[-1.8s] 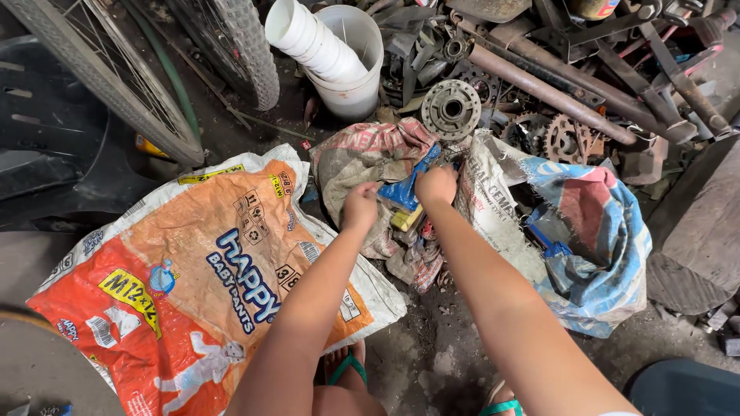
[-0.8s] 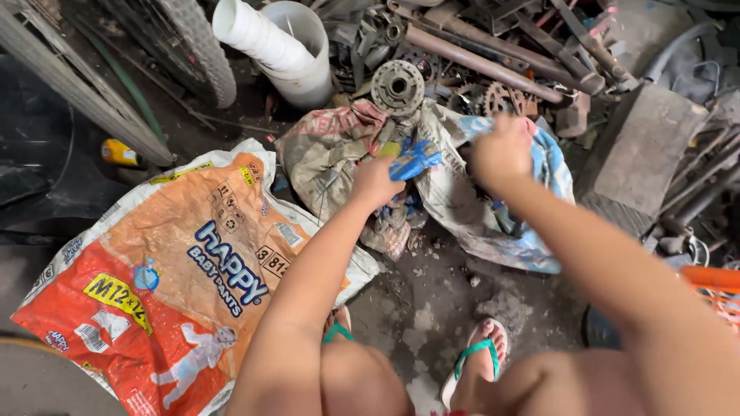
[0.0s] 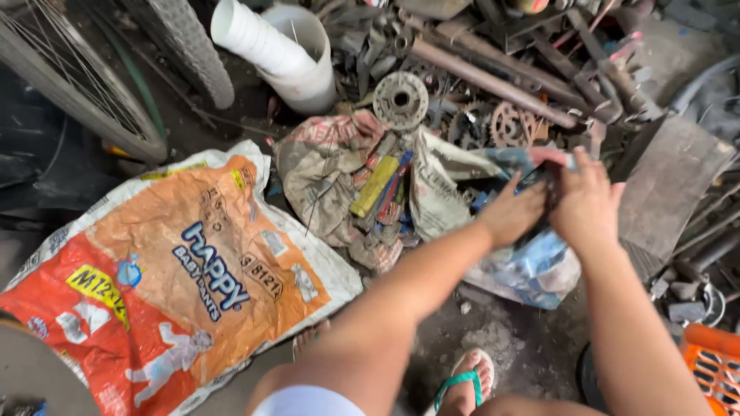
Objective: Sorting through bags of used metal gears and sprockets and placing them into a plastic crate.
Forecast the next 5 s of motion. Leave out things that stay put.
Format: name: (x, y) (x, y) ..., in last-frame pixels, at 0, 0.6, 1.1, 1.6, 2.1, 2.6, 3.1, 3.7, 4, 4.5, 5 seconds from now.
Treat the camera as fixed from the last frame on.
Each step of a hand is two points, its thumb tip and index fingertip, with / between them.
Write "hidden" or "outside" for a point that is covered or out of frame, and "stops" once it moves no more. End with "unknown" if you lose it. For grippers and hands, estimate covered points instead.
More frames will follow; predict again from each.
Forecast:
shiny blue plastic packet: (534, 191) (510, 200) (510, 200) (510, 200) (510, 200) (510, 200) (510, 200) hidden hidden hidden hidden
flat yellow box: (375, 185) (375, 185) (372, 178) (481, 199) (514, 215) (514, 215) (514, 215) hidden hidden hidden hidden
grey and blue spoke packet: (391, 185) (391, 185) (391, 185) (391, 185) (391, 185) (382, 185) (380, 173) (490, 189) (513, 187) (505, 182) (505, 182)
long red and orange striped packet: hidden hidden hidden hidden hidden (396, 206) (396, 206) (396, 206) (396, 206) (389, 193) (384, 185)
left hand: (530, 217)/(544, 204) (375, 195)/(353, 179) (361, 196)/(354, 184) (454, 197)/(459, 185) (440, 202)/(433, 205) (389, 208)/(354, 199) (374, 197)/(353, 199) (469, 172)/(470, 168) (510, 191)/(518, 169) (400, 170)/(401, 166) (396, 207)/(385, 202)
right hand: (563, 198)/(565, 166) (571, 201)/(577, 167) (565, 194)/(569, 168) (563, 209)/(555, 169) (559, 204)/(561, 159) (557, 201)/(558, 164) (554, 204)/(558, 164) (533, 205)/(524, 167) (538, 201)/(531, 155) (561, 199)/(567, 159) (556, 190)/(560, 156)

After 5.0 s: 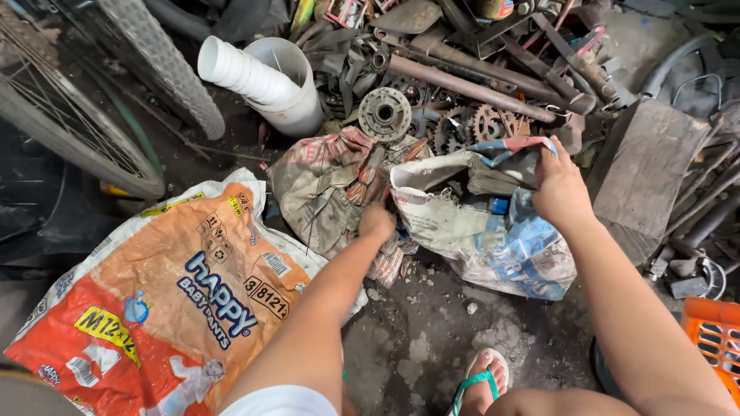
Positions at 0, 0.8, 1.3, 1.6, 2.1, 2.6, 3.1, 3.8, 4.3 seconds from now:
blue and white woven sack: (486, 222) (493, 232) (502, 236) (501, 240) (495, 229) (505, 225) (501, 227) (497, 221) (503, 225)
long red and orange striped packet: (377, 194) (421, 161) (454, 195) (467, 161) (487, 169) (481, 215) (505, 197) (493, 205) (489, 226)
left hand: (392, 215)/(381, 211) (357, 189)/(360, 176) (408, 217)/(413, 210) (415, 214)/(422, 204) (521, 257)/(496, 203) (505, 284)/(514, 267) (404, 245)/(398, 234) (394, 237)/(380, 222) (378, 185)/(367, 178)
right hand: (542, 184)/(543, 151) (546, 186)/(542, 154) (537, 193)/(536, 161) (478, 185)/(503, 150) (506, 175)/(512, 144) (504, 209)/(504, 204) (536, 197)/(536, 196) (531, 206)/(532, 206) (529, 202)/(530, 195)

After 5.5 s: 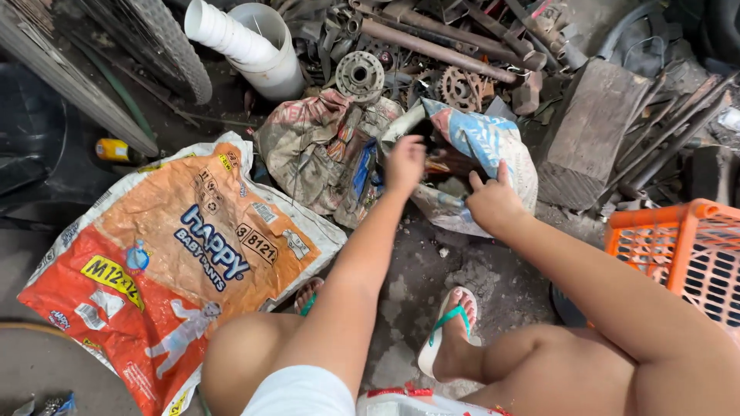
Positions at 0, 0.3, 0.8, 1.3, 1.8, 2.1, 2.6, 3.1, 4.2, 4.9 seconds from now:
blue and white woven sack: (468, 171) (449, 175) (451, 179) (467, 191) (473, 182) (466, 183) (457, 187) (454, 184) (459, 178) (447, 181)
long blue printed packet: (363, 169) (352, 168) (354, 172) (360, 118) (461, 133) (460, 157) stops
clear spoke packet with blue end: hidden hidden hidden hidden hidden (372, 193) (366, 187) (360, 181) (359, 168) (433, 177)
left hand: (418, 148)/(416, 138) (355, 195)/(338, 190) (353, 184)/(344, 188) (376, 146)/(378, 142) (488, 177)/(488, 170) (451, 140)/(438, 147) (449, 160)/(456, 151) (385, 203)/(364, 193) (330, 159)/(330, 152) (415, 170)/(413, 166)
right hand: (476, 207)/(476, 208) (476, 198)/(471, 182) (472, 199)/(473, 176) (470, 211)/(479, 183) (480, 217)/(487, 188) (477, 211)/(488, 182) (476, 205)/(495, 172) (485, 185)/(510, 158) (463, 225)/(454, 228) (481, 208)/(464, 204)

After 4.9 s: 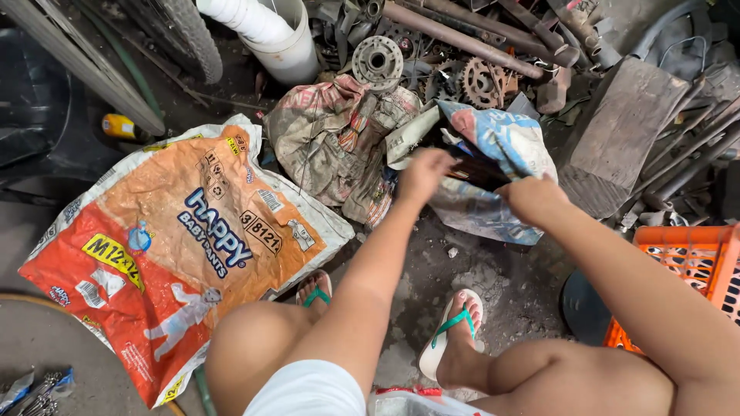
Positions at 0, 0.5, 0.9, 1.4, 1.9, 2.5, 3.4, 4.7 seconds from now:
blue and white woven sack: (480, 173) (480, 175) (481, 168) (482, 160) (482, 169) (470, 174) (467, 161) (482, 161)
small dusty packet with blue label: (382, 185) (388, 161) (388, 142) (356, 136) (475, 164) (468, 169) (457, 176) hidden
small orange striped packet: (353, 131) (353, 131) (353, 131) (353, 131) (353, 131) (353, 131) (367, 107) (476, 157)
left hand: (448, 160)/(445, 156) (394, 172)/(384, 160) (392, 157)/(379, 151) (331, 126)/(331, 132) (465, 151)/(461, 158) (430, 168)/(432, 165) (357, 136)/(358, 132) (474, 161)/(479, 157)
right hand: (515, 204)/(496, 199) (538, 179)/(530, 171) (533, 180)/(530, 173) (510, 220)/(496, 216) (511, 218)/(502, 218) (491, 162)/(503, 130) (495, 169)/(497, 136) (485, 177)/(492, 151)

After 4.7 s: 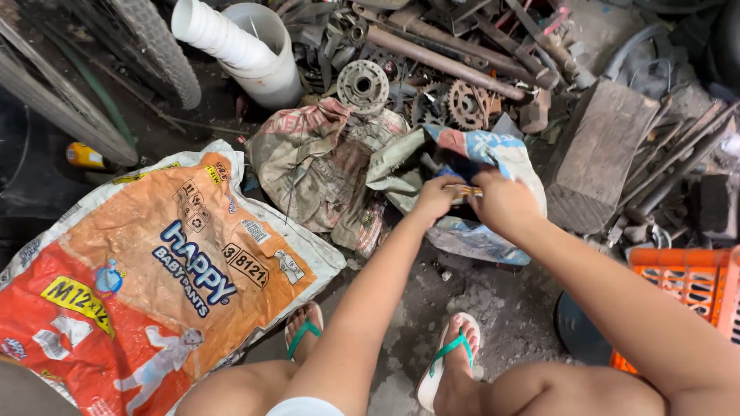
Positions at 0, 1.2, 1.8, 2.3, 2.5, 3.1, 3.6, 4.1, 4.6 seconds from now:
blue and white woven sack: (468, 191) (566, 182) (491, 173) (489, 169) (517, 174) (520, 173) (517, 181) (505, 178) (501, 172)
small orange striped packet: (462, 191) hidden (507, 143) (507, 143) (507, 143) (507, 143) hidden hidden hidden
dusty grey spoke bundle: hidden (418, 188) (394, 181) (379, 177) (381, 171) (371, 158) (540, 156) (520, 154) (520, 154)
left hand: (460, 188)/(464, 183) (538, 158)/(523, 178) (411, 161)/(409, 170) (397, 192)/(388, 184) (412, 178)/(395, 168) (387, 166)/(366, 166) (541, 150)/(538, 151) (436, 133)/(428, 130) (362, 228)/(343, 216)
right hand: (472, 207)/(477, 179) (674, 173)/(679, 192) (582, 153)/(589, 158) (584, 154)/(593, 160) (633, 173)/(650, 192) (627, 176)/(648, 202) (612, 176)/(634, 202) (602, 177)/(618, 188) (599, 170)/(613, 178)

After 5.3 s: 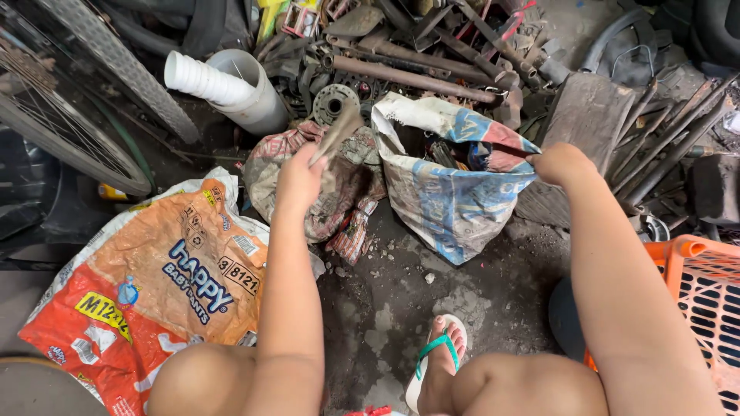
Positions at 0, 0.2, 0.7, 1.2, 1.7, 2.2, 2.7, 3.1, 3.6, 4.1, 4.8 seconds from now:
blue and white woven sack: (451, 176) (454, 180) (457, 180) (455, 175) (452, 175) (452, 178) (462, 182) (459, 186) (480, 178) (469, 184) (465, 191)
dusty brown spoke bundle: (335, 133) (376, 130) (410, 142) hidden hidden hidden hidden hidden hidden hidden hidden
red striped spoke packet: (353, 231) (353, 231) (354, 226) (355, 221) (353, 210) (392, 134) (484, 154) (478, 170) stops
left hand: (323, 158)/(319, 160) (352, 143)/(344, 141) (400, 121)/(398, 124) (351, 213)/(343, 218) (360, 231)/(341, 225) (372, 151)/(366, 141) (462, 175)/(466, 174) (453, 192)/(442, 175) (472, 186)/(444, 180) (405, 175)/(404, 176) (431, 194)/(425, 202)
right hand: (529, 159)/(547, 166) (530, 162)/(545, 168) (530, 165)/(545, 173) (529, 163)/(543, 170) (526, 162)/(544, 173) (525, 158)/(536, 170) (524, 163)/(536, 173) (523, 163)/(533, 171) (563, 180)/(579, 197) (558, 185)/(569, 194) (535, 164)/(564, 156)

